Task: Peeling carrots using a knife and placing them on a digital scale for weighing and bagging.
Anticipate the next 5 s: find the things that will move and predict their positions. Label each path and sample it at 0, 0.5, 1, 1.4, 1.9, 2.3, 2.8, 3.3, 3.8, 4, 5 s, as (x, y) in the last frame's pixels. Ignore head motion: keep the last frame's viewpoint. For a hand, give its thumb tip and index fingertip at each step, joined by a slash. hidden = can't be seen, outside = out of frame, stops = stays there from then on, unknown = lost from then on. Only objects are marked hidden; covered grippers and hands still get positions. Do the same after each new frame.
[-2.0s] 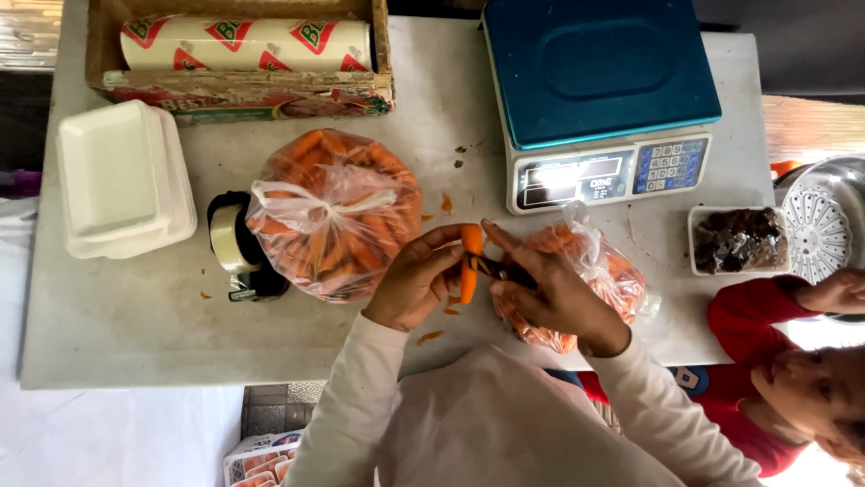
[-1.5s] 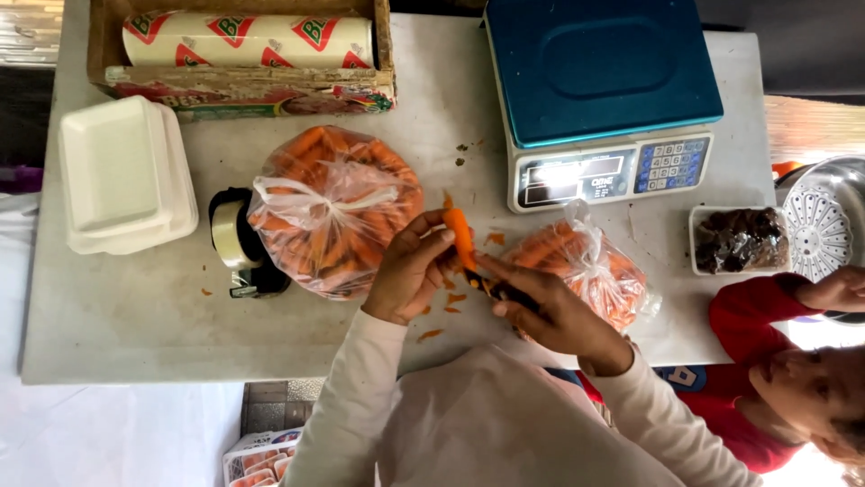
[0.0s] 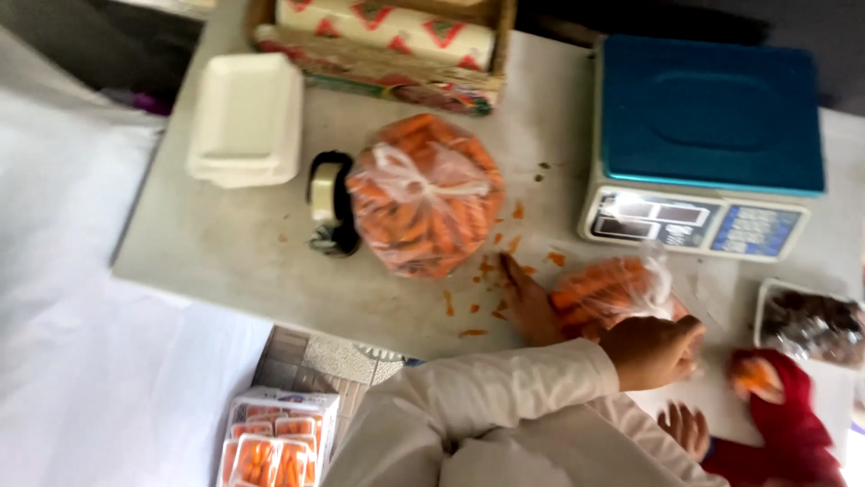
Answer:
black tape dispenser: (331, 204) (328, 201) (268, 245) (263, 250) stops
large plastic bag of carrots: (426, 196) (426, 196) (426, 196) (426, 196) (426, 196) (416, 195) (408, 194) (405, 192) (395, 187) (393, 191) (404, 195)
left hand: (692, 370)/(692, 337) (345, 248)/(303, 223) (274, 295)/(250, 279) (298, 343)/(281, 340) (423, 313)/(419, 306) (409, 193)/(394, 189) (401, 195)/(392, 191) (422, 162)/(402, 142) (365, 247)/(351, 251) (370, 319)/(373, 296) (385, 254)/(349, 232)
right hand: (505, 278)/(503, 250) (499, 264)/(515, 253) (531, 296)/(543, 278) (617, 390)/(635, 390) (587, 395)/(625, 390) (637, 377)/(633, 374) (418, 167)/(408, 158) (457, 140)/(450, 117) (530, 123)/(523, 118) (425, 190)/(414, 173) (475, 213)/(454, 224)

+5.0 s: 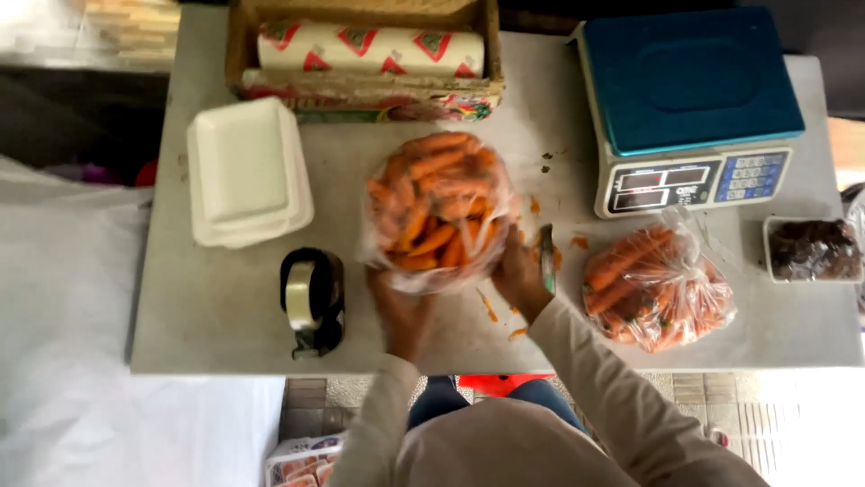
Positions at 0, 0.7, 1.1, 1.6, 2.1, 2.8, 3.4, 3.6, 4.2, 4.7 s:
green-tipped utility knife: (547, 260) (547, 260) (547, 260) (546, 263) (488, 292) stops
small knotted bag of carrots: (657, 288) (657, 288) (657, 288) (683, 293) (745, 317) (736, 308) stops
digital scale with blue platform: (691, 108) (686, 117) (651, 123) (639, 127) stops
white foam tray: (243, 164) (243, 164) (243, 164) (243, 164) (243, 164) (243, 164) (247, 164) (265, 97) (638, 103) (638, 103)
left hand: (439, 275)/(397, 261) (599, 166)/(580, 161) (549, 159)/(545, 167) (545, 298)/(530, 271) (552, 254)/(537, 234) (438, 288)/(446, 311) (200, 196)/(185, 200) (219, 167)/(209, 173) (544, 279)/(528, 283) (540, 242)/(546, 222)
right hand: (513, 214)/(489, 229) (799, 163)/(796, 153) (730, 193)/(736, 169) (709, 261)/(717, 250) (809, 285)/(808, 293) (600, 259)/(594, 259) (424, 222)/(415, 220) (432, 176)/(416, 160) (685, 101)/(713, 101) (722, 124)/(736, 120)

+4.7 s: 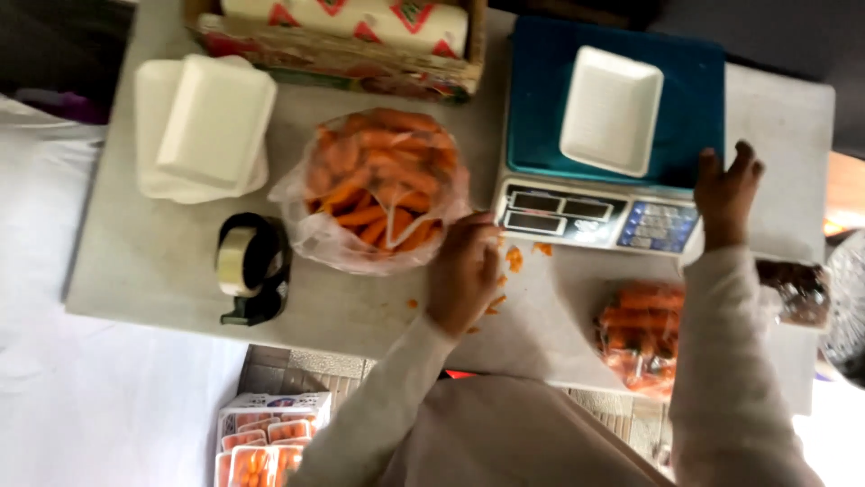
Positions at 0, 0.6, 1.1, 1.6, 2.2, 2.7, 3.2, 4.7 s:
green-tipped utility knife: (439, 285) (439, 285) (449, 295) (519, 328) (561, 341) (602, 362) (608, 377) (639, 349)
large plastic bag of carrots: (377, 188) (393, 189) (392, 198) stops
thick tapered carrot: hidden hidden hidden (481, 276) (511, 276) (560, 310) (566, 324) (558, 316)
left hand: (485, 244)/(493, 225) (366, 277)/(353, 275) (410, 254)/(385, 215) (465, 297)/(464, 277) (512, 289)/(510, 268) (576, 331)/(582, 296) (575, 347)/(581, 317) (569, 338)/(578, 298)
right hand: (704, 150)/(721, 147) (511, 155)/(507, 151) (440, 272)/(461, 278) (512, 308)/(505, 298) (557, 336)/(568, 300) (598, 373)/(600, 309) (592, 384)/(592, 321) (614, 336)/(596, 300)

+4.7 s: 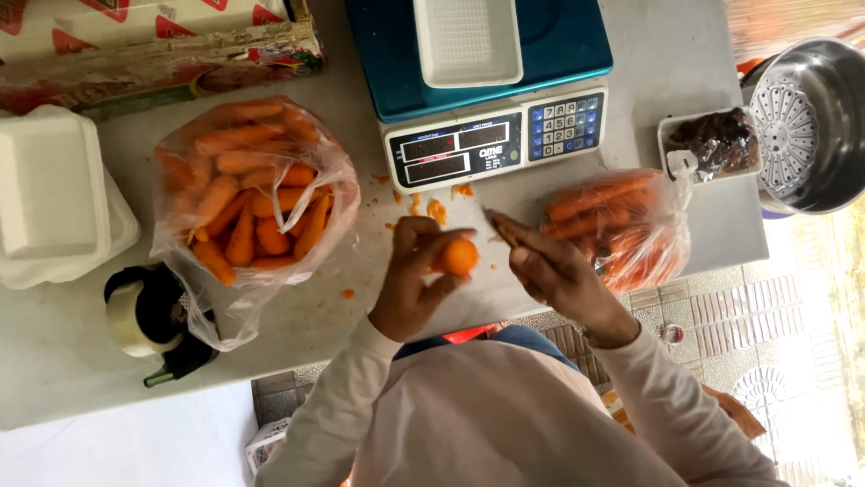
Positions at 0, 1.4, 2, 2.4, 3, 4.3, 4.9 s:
green-tipped utility knife: (531, 262) (502, 250) (505, 271) (505, 261) (483, 263) stops
thick tapered carrot: (457, 256) (455, 220) outside (487, 15) stops
small slim carrot: hidden hidden hidden hidden hidden (427, 221) (437, 235)
left hand: (468, 275)/(468, 231) (437, 221)/(444, 204) (486, 3)/outside (422, 232)/(401, 206) (382, 221)/(358, 211) (431, 231)/(421, 196) (441, 246)/(442, 217)
right hand: (515, 256)/(489, 226) (500, 238)/(489, 203) (492, 238)/(479, 214) (495, 232)/(483, 220) (475, 235)/(461, 224) (474, 250)/(461, 217) (466, 268)/(454, 226)

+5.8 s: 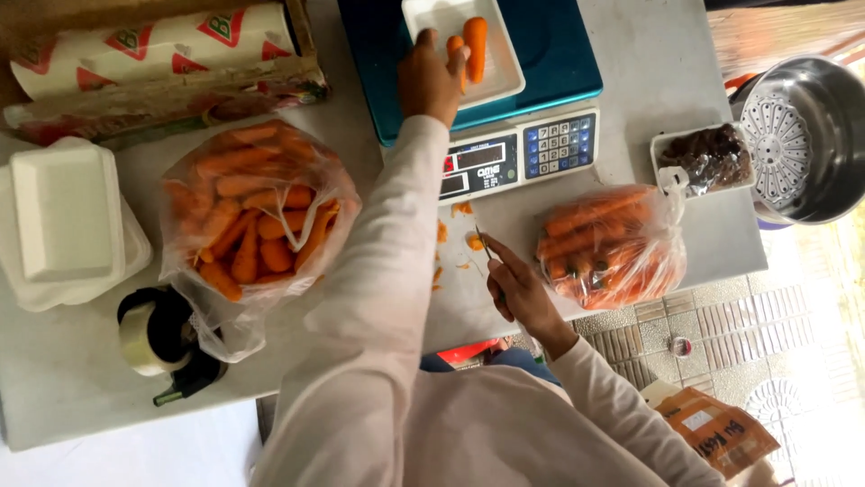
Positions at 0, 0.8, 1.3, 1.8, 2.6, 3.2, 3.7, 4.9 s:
green-tipped utility knife: (503, 287) (479, 293) (474, 290) (481, 283) (494, 290) (492, 282) (483, 284) (455, 309)
short tapered carrot: hidden (424, 261) (443, 256) (443, 257) (436, 239) (435, 64) stops
left hand: (463, 52)/(444, 42) (448, 276)/(440, 252) (451, 268)/(446, 242) (455, 273)/(450, 254) (435, 246)/(426, 227) (440, 65)/(428, 54) (283, 243)/(269, 230) (426, 296)/(416, 252)
right hand: (494, 263)/(483, 235) (475, 277)/(458, 248) (468, 292)/(455, 247) (463, 277)/(447, 245) (483, 254)/(465, 222) (482, 248)/(475, 231) (469, 249)/(462, 243) (448, 318)/(429, 261)

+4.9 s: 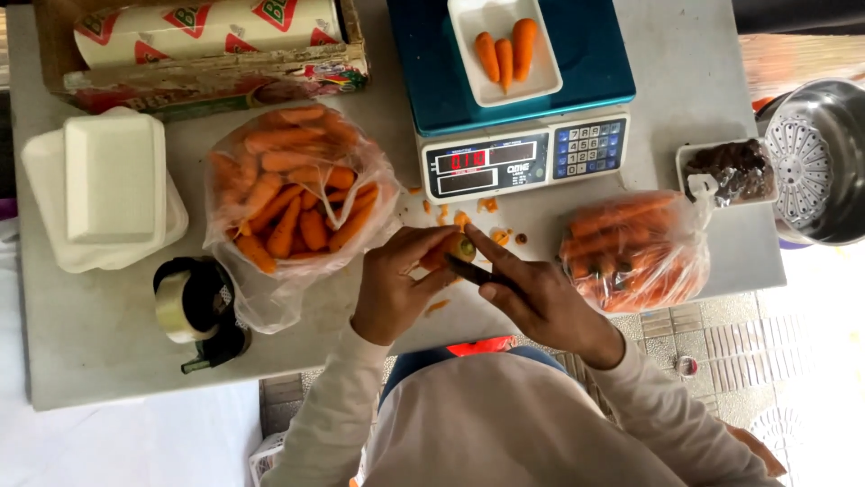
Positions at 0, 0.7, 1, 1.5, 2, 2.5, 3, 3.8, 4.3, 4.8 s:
green-tipped utility knife: (495, 283) (525, 283) (511, 281) (508, 274) (509, 282) (510, 281) (492, 280) (477, 281) (482, 273) (492, 257)
plump carrot: (447, 250) (442, 231) (441, 218) (456, 226) (481, 92) (487, 73) stops
left hand: (464, 271)/(459, 226) (461, 246)/(450, 218) (441, 223)/(431, 212) (460, 232)/(448, 215) (491, 91)/(459, 79) (392, 172)/(388, 165) (341, 230)/(305, 236) (454, 253)/(431, 199) (456, 258)/(444, 214) (462, 248)/(446, 214)
right hand: (487, 291)/(472, 234) (514, 245)/(492, 213) (509, 250)/(489, 215) (505, 241)/(488, 215) (501, 238)/(500, 227) (502, 239)/(493, 218) (475, 239)/(464, 216) (469, 291)/(458, 224) (475, 280)/(459, 224) (469, 257)/(452, 215)

